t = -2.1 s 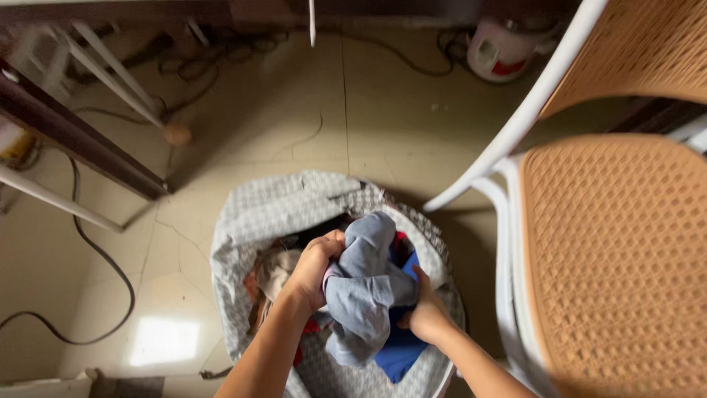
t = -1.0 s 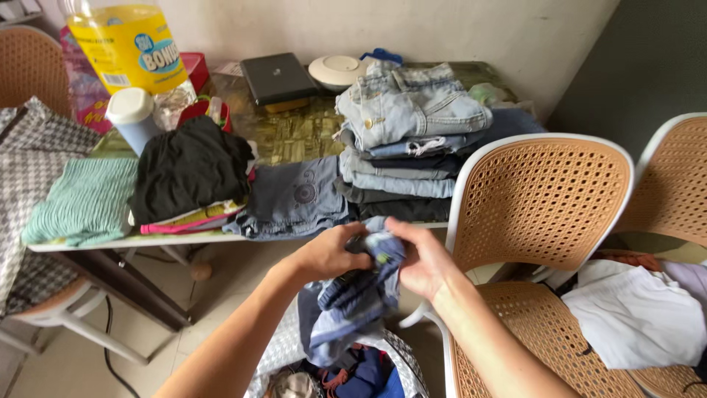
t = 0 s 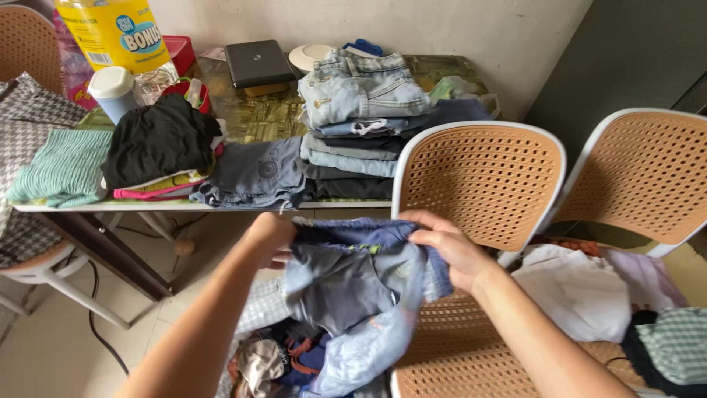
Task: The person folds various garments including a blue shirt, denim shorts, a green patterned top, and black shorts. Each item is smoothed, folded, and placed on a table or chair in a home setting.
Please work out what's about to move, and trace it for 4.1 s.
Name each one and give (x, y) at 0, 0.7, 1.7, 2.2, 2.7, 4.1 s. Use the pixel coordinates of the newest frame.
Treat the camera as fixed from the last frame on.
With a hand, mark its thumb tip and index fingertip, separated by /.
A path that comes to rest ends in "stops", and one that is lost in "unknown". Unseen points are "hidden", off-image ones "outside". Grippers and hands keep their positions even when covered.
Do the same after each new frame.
blue leaf-print pants: (359, 282) (386, 266) (487, 272) (496, 256) (492, 269) (500, 273)
left hand: (292, 233)/(294, 231) (279, 236)/(284, 231) (605, 202)/(584, 189) (505, 235)/(473, 201) (548, 130)/(564, 143) (511, 226)/(487, 198)
right hand: (411, 238)/(398, 223) (512, 180)/(492, 191) (482, 230)/(471, 221) (547, 165)/(499, 186) (472, 226)/(447, 231) (520, 177)/(498, 173)

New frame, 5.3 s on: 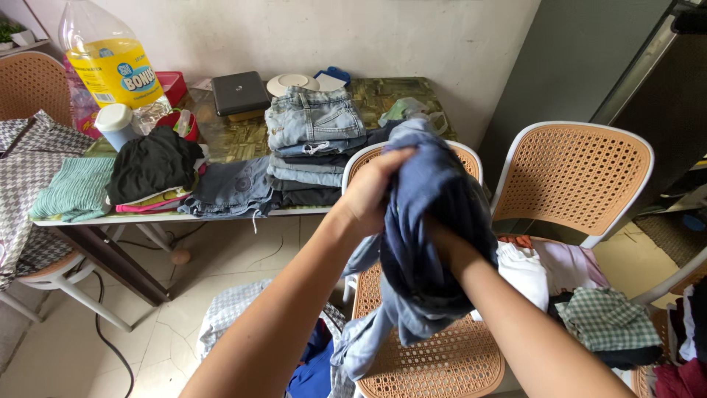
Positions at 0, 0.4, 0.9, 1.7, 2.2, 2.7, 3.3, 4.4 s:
blue leaf-print pants: (425, 243) (409, 248) (359, 244) (373, 228) (399, 229) (377, 255) (424, 242) (416, 258)
left hand: (418, 158)/(440, 165) (383, 188)/(385, 186) (198, 213)/(207, 214) (345, 170)/(325, 182) (360, 217)/(354, 226) (372, 164)/(382, 180) (396, 179)/(395, 135) (419, 189)/(409, 193)
right hand: (415, 201)/(394, 208) (434, 199)/(394, 212) (575, 211)/(559, 216) (418, 160)/(398, 166) (432, 152)/(407, 165) (447, 201)/(440, 194) (428, 170)/(423, 168) (419, 191)/(409, 187)

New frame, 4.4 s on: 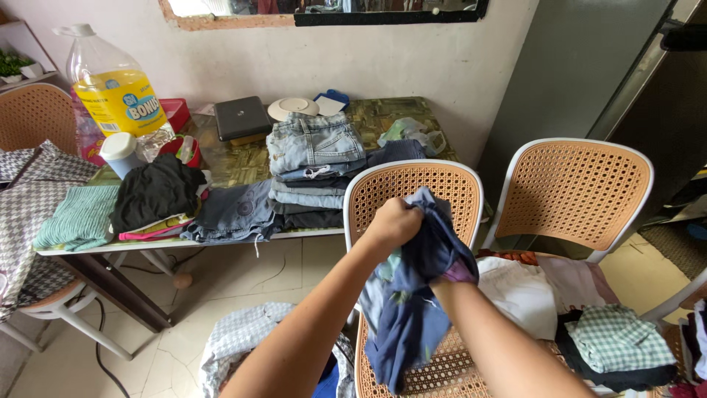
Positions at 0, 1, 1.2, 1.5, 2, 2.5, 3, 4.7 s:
blue leaf-print pants: (418, 282) (402, 264) (390, 263) (385, 253) (377, 241) (402, 243) (397, 260) (352, 253)
left hand: (418, 213)/(408, 217) (363, 185)/(372, 194) (354, 204)/(358, 191) (332, 179)/(348, 186) (350, 152)/(376, 160) (397, 180)/(416, 187) (358, 190)/(358, 200) (170, 212)/(174, 213)
right hand: (418, 214)/(408, 210) (407, 194)/(392, 193) (399, 198)/(385, 198) (395, 205)/(381, 209) (388, 203)/(371, 202) (393, 193)/(379, 192) (397, 209)/(384, 208) (510, 238)/(498, 223)

